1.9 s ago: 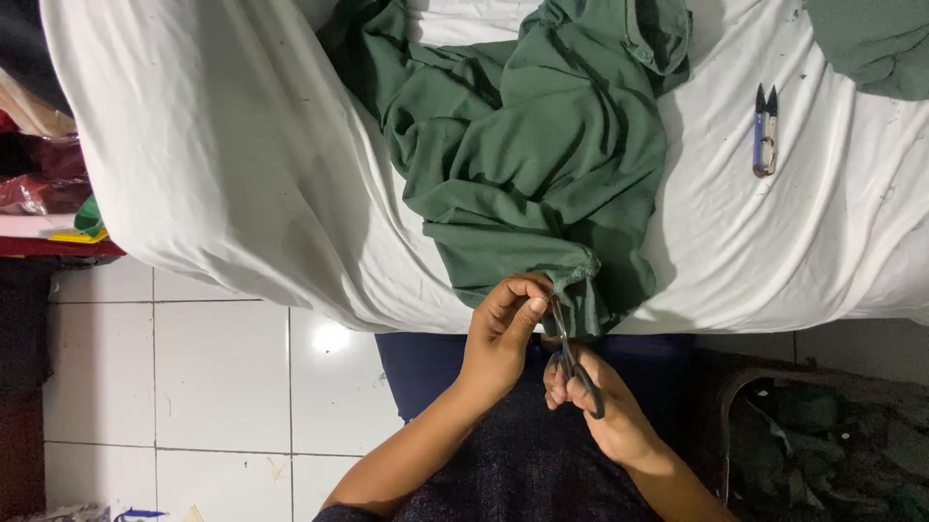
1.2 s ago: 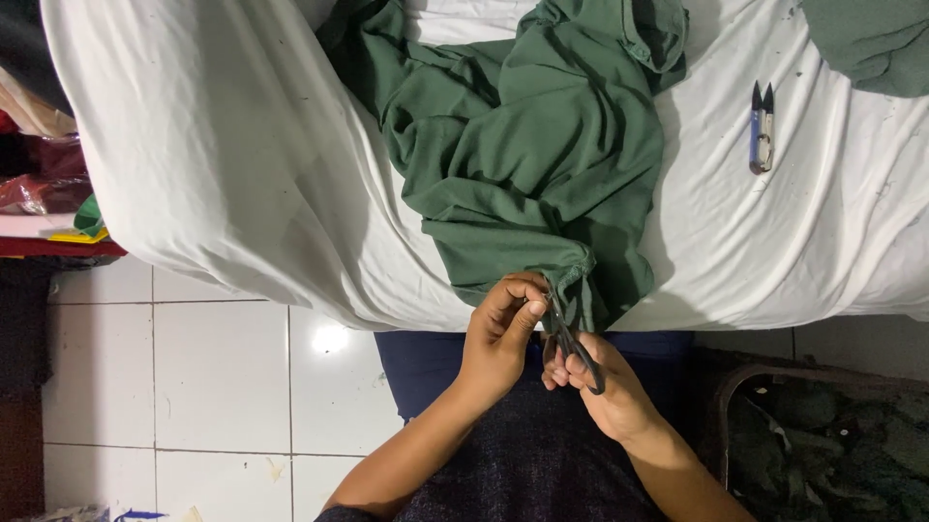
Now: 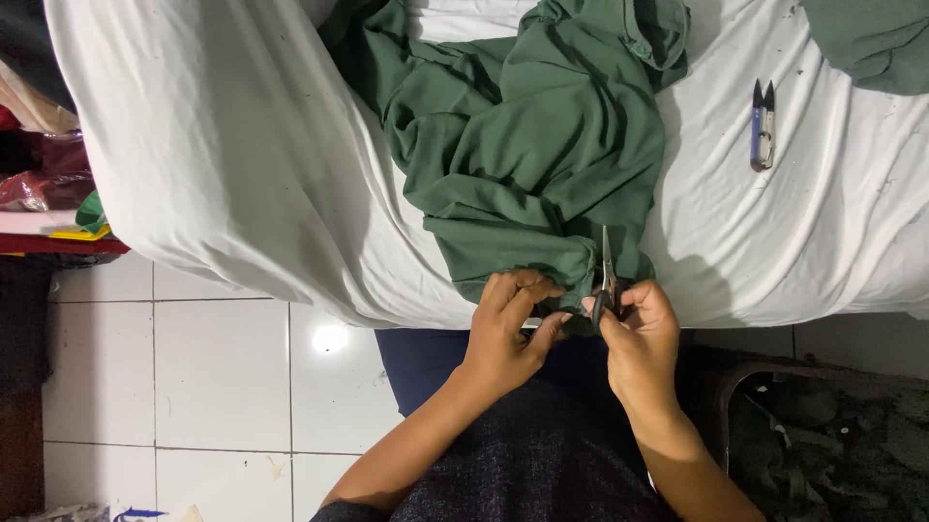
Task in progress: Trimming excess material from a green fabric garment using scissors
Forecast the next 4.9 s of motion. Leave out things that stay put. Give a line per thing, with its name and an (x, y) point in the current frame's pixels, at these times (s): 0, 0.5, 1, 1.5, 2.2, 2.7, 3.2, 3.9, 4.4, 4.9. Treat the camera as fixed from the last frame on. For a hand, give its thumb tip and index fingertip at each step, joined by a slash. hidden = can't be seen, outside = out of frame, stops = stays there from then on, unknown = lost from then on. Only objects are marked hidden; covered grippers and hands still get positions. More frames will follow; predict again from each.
black-handled scissors: (607, 283) (599, 288) (605, 279) (591, 285) (598, 273) (604, 272) (616, 274) (651, 273) (644, 281) (660, 292)
left hand: (564, 309)/(559, 291) (570, 304)/(562, 290) (538, 292)/(547, 291) (553, 293)/(557, 298) (559, 298)/(565, 297) (571, 300)/(569, 289) (544, 295)/(551, 296) (558, 314)/(554, 327) (527, 300)/(521, 296) (520, 308)/(516, 291)
right hand: (584, 299)/(614, 305) (572, 304)/(604, 308) (578, 298)/(616, 302) (561, 302)/(598, 306) (575, 292)/(608, 298) (581, 290)/(614, 298) (591, 288)/(620, 297) (619, 279)/(643, 290) (615, 294)/(645, 307) (630, 298)/(654, 311)

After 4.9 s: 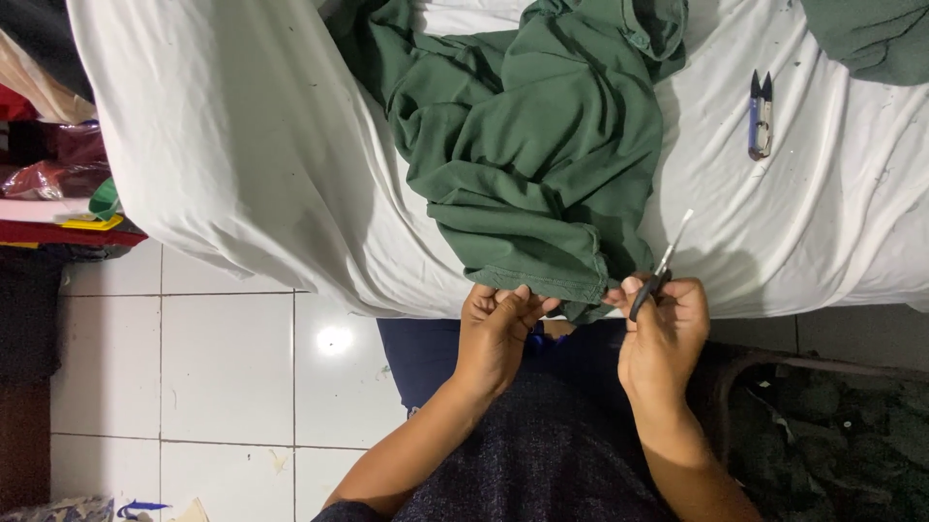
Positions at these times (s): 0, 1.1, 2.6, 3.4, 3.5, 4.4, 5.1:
black-handled scissors: (659, 274) (616, 293) (672, 218) (577, 278) (555, 280) (549, 278) (586, 259)
left hand: (521, 292)/(517, 276) (529, 291)/(525, 268) (450, 280)/(446, 250) (404, 221)/(450, 227) (413, 238)/(445, 244) (463, 244)/(452, 212) (475, 238)/(469, 272)
right hand: (629, 281)/(653, 293) (588, 302)/(625, 280) (647, 225)/(696, 220) (548, 291)/(581, 257) (555, 284)/(570, 268) (527, 279)/(564, 252) (540, 278)/(571, 239)

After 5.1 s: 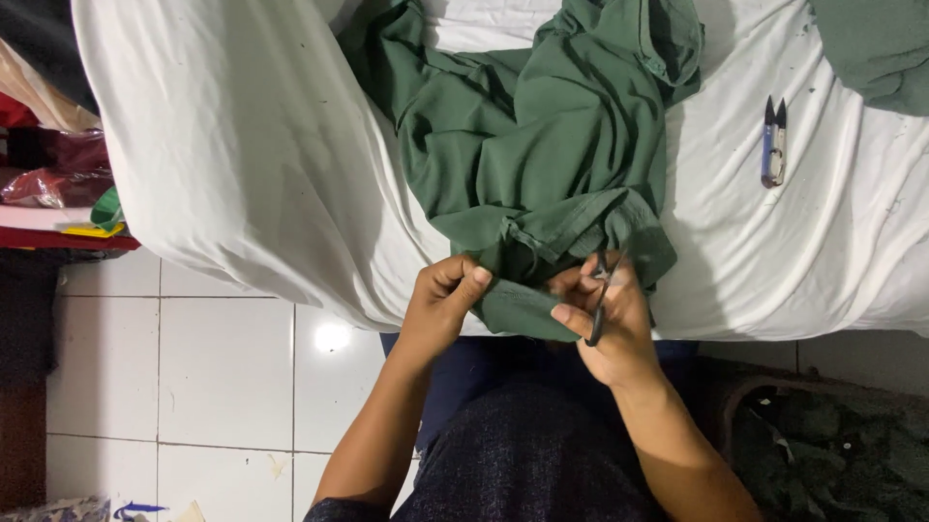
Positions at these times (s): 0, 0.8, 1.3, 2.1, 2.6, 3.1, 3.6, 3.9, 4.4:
green fabric garment: (537, 165) (543, 162) (543, 163) (543, 166) (557, 144) (599, 141) (599, 135) (618, 137) (610, 163)
black-handled scissors: (601, 291) (641, 287) (627, 298) (698, 262) (638, 279) (653, 209) (674, 75) (736, 134) (559, 302)
left hand: (488, 266)/(481, 299) (484, 264)/(481, 250) (466, 250)/(463, 233) (535, 301)/(476, 247) (486, 161)/(498, 135) (570, 282)/(541, 228) (480, 240)/(466, 252) (448, 250)/(449, 244) (419, 254)/(412, 259)
right hand: (554, 309)/(586, 270) (595, 292)/(631, 265) (585, 301)/(617, 273) (653, 260)/(684, 257) (589, 282)/(634, 268) (627, 188)/(705, 193) (633, 99)/(704, 49) (704, 134)/(761, 139) (544, 304)/(564, 276)

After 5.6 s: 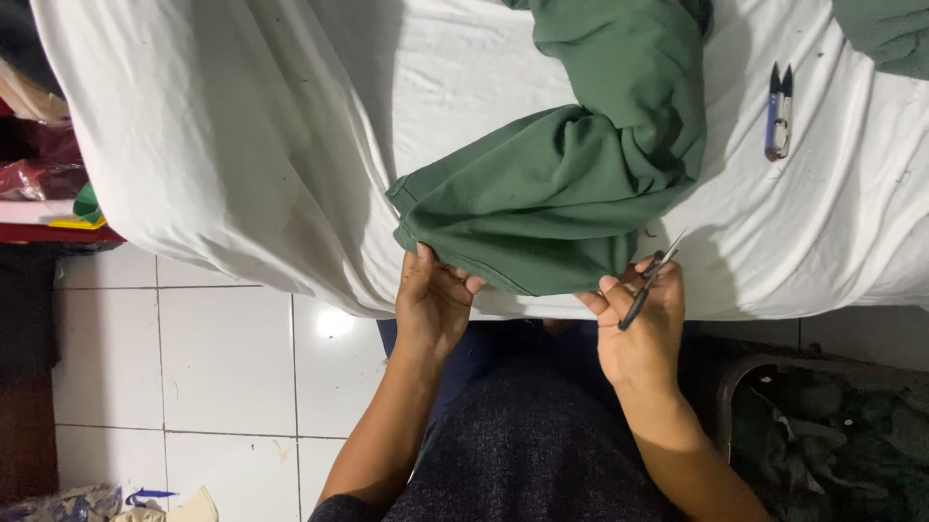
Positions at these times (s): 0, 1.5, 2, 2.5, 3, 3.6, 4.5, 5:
green fabric garment: (607, 145) (609, 146) (599, 148) (598, 152) (593, 155) (587, 152) stops
black-handled scissors: (652, 277) (626, 248) (669, 307) (639, 326) (638, 335) (595, 347) (556, 307) (554, 303)
left hand: (422, 251)/(438, 241) (483, 280)/(482, 239) (431, 253)/(415, 219) (477, 275)/(471, 253) (480, 258)/(456, 261) (474, 258)/(475, 266) (495, 277)/(493, 263) (497, 280)/(494, 267)
right hand: (609, 279)/(641, 272) (586, 247)/(593, 233) (611, 300)/(650, 291) (588, 318)/(627, 302) (604, 336)/(633, 325) (564, 373)/(596, 296) (552, 329)/(575, 297) (546, 322)/(580, 302)

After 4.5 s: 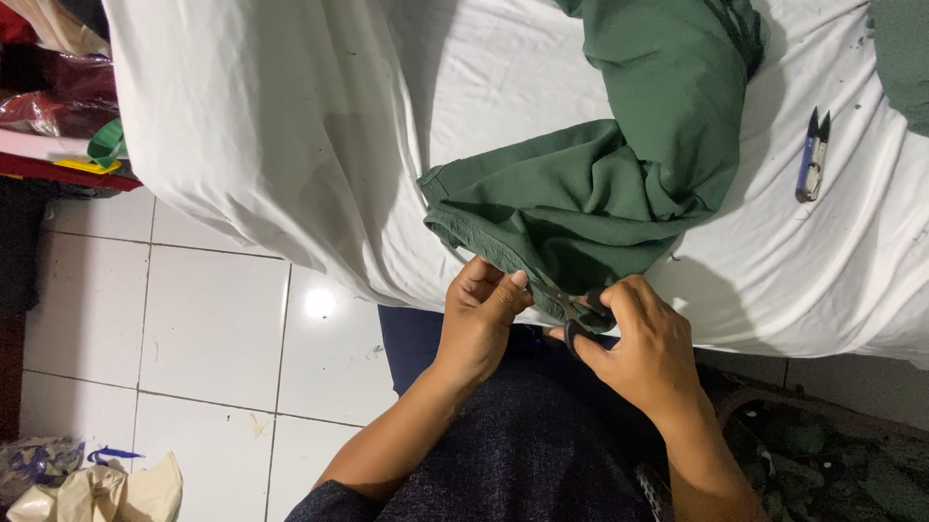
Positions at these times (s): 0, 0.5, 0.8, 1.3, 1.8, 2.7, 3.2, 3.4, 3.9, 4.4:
left hand: (518, 278)/(516, 263) (520, 281)/(518, 268) (522, 283)/(519, 268) (520, 273)/(521, 248) (520, 282)/(519, 261) (516, 289)/(515, 270) (518, 279)/(496, 303) (520, 281)/(501, 303) (520, 281)/(501, 300) (516, 289)/(513, 275)
right hand: (570, 336)/(600, 307) (564, 329)/(602, 313) (564, 327)/(602, 317) (571, 336)/(600, 319) (559, 330)/(599, 315) (573, 327)/(603, 320) (566, 346)/(609, 330) (563, 345)/(608, 329) (561, 345)/(610, 332) (563, 340)/(600, 323)

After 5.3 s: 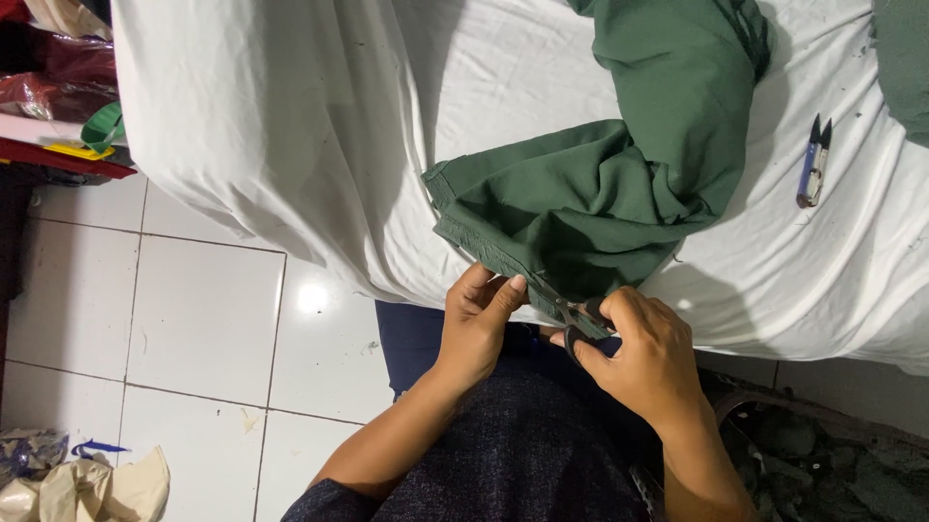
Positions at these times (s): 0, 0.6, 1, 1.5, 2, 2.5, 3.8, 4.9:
right hand: (562, 338)/(603, 323) (559, 335)/(601, 321) (568, 334)/(605, 321) (565, 339)/(603, 320) (567, 336)/(604, 316) (567, 330)/(605, 318) (572, 323)/(606, 313) (573, 322)/(605, 315)

